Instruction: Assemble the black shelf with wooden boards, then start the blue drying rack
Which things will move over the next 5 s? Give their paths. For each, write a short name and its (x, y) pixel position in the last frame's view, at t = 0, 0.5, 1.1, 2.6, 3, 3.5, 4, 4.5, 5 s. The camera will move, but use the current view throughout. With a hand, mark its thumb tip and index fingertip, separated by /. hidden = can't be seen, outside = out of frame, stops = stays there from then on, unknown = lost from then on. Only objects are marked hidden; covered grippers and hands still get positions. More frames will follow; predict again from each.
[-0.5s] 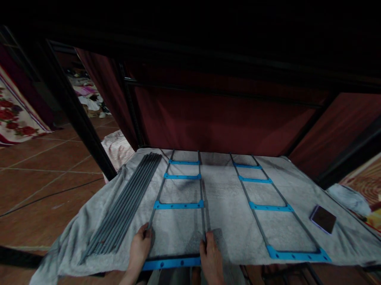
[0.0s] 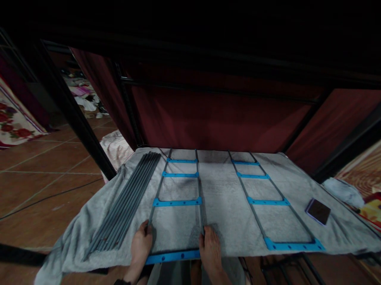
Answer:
gray metal rod: hidden hidden hidden hidden hidden hidden hidden (143, 192) (204, 180)
left hand: (148, 227)/(148, 221) (147, 228)/(148, 223) (147, 233)/(148, 221) (145, 232)/(148, 221) (145, 231)/(148, 220) (145, 230)/(147, 221) (133, 218)/(134, 215) (142, 212)/(143, 211) (174, 216)/(176, 219)
right hand: (204, 235)/(202, 230) (203, 237)/(200, 231) (202, 235)/(201, 226) (200, 227)/(200, 217) (200, 227)/(200, 217) (200, 227)/(200, 217) (200, 225)/(200, 217) (200, 225)/(199, 217) (197, 215)/(194, 209)

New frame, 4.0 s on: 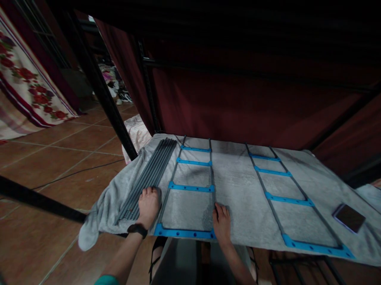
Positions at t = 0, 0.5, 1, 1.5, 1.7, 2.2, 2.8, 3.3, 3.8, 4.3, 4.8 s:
gray metal rod: hidden (163, 173) (225, 166) (238, 167) (257, 135) (250, 95) (232, 94) (220, 91) (220, 94) (217, 97) (216, 92)
left hand: (154, 195)/(155, 193) (161, 191)/(162, 190) (193, 198)/(195, 201) (175, 171)/(174, 167) (174, 176)/(174, 170) (174, 177)/(176, 171) stops
right hand: (215, 211)/(215, 203) (216, 211)/(214, 204) (214, 201)/(211, 195) (235, 167)/(236, 172) (236, 148)/(239, 158) (220, 131)/(222, 137) (211, 132)/(212, 136) (208, 131)/(209, 136) stops

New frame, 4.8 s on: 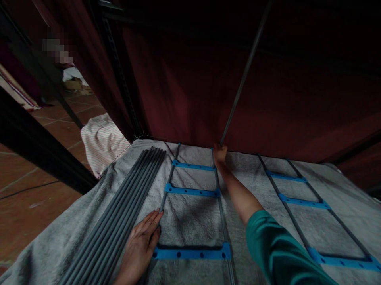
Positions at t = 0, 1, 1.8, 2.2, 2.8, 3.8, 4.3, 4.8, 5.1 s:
gray ladder frame with blue crossbars: (192, 221) (191, 221) (192, 219) (192, 220) (201, 229) outside outside (120, 262) (122, 249)
gray metal rod: (245, 76) (238, 107) (238, 107) (245, 111) (260, 114) (265, 207) (265, 223) (220, 185) (210, 177)
left hand: (158, 230)/(163, 213) (156, 228)/(160, 211) (157, 231)/(155, 220) (157, 250)/(155, 250) (173, 261)/(158, 266) outside outside unknown
right hand: (215, 142)/(218, 149) (224, 180)/(224, 177) outside outside outside outside outside outside outside

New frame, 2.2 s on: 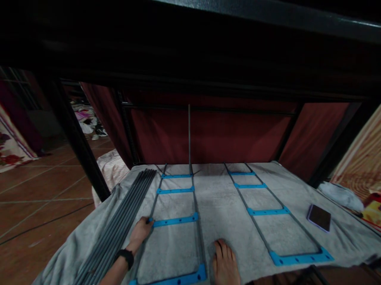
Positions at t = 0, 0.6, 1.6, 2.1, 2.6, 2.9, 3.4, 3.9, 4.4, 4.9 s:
gray ladder frame with blue crossbars: (174, 206) (179, 206) (139, 206) stops
gray ladder frame with blue crossbars: (260, 199) (260, 199) (260, 199) (260, 199) (260, 199) (260, 197) (260, 193) (238, 212) (237, 194) (250, 202)
gray metal rod: (189, 139) (193, 140) (197, 176) (199, 183) (192, 183) stops
left hand: (153, 222)/(152, 224) (162, 221)/(154, 225) (125, 210)/(120, 207) (125, 214)/(121, 207) unknown
right hand: (218, 258)/(214, 245) (219, 258)/(214, 246) (219, 259)/(215, 246) (219, 258)/(215, 245) (244, 241)/(240, 229) (260, 231)/(259, 227) (257, 214)/(255, 220) unknown

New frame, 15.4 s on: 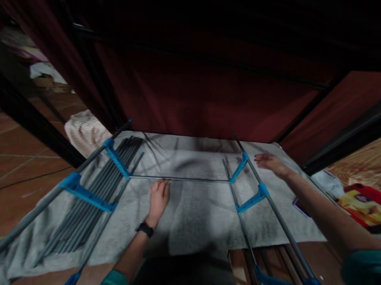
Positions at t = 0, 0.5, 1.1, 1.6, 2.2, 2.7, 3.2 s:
gray ladder frame with blue crossbars: (63, 234) (63, 235) (66, 238) (60, 242) (65, 242) (62, 226) hidden
left hand: (167, 187)/(169, 182) (128, 187)/(119, 180) (129, 181)/(127, 177) (128, 182)/(127, 180) (128, 182)/(127, 180) (132, 179)/(128, 179) unknown
right hand: (255, 160)/(255, 158) (200, 141)/(197, 139) (188, 184)/(185, 179) (181, 184)/(182, 184) (179, 184)/(180, 184) (227, 192)/(229, 187) (233, 185)/(233, 180)

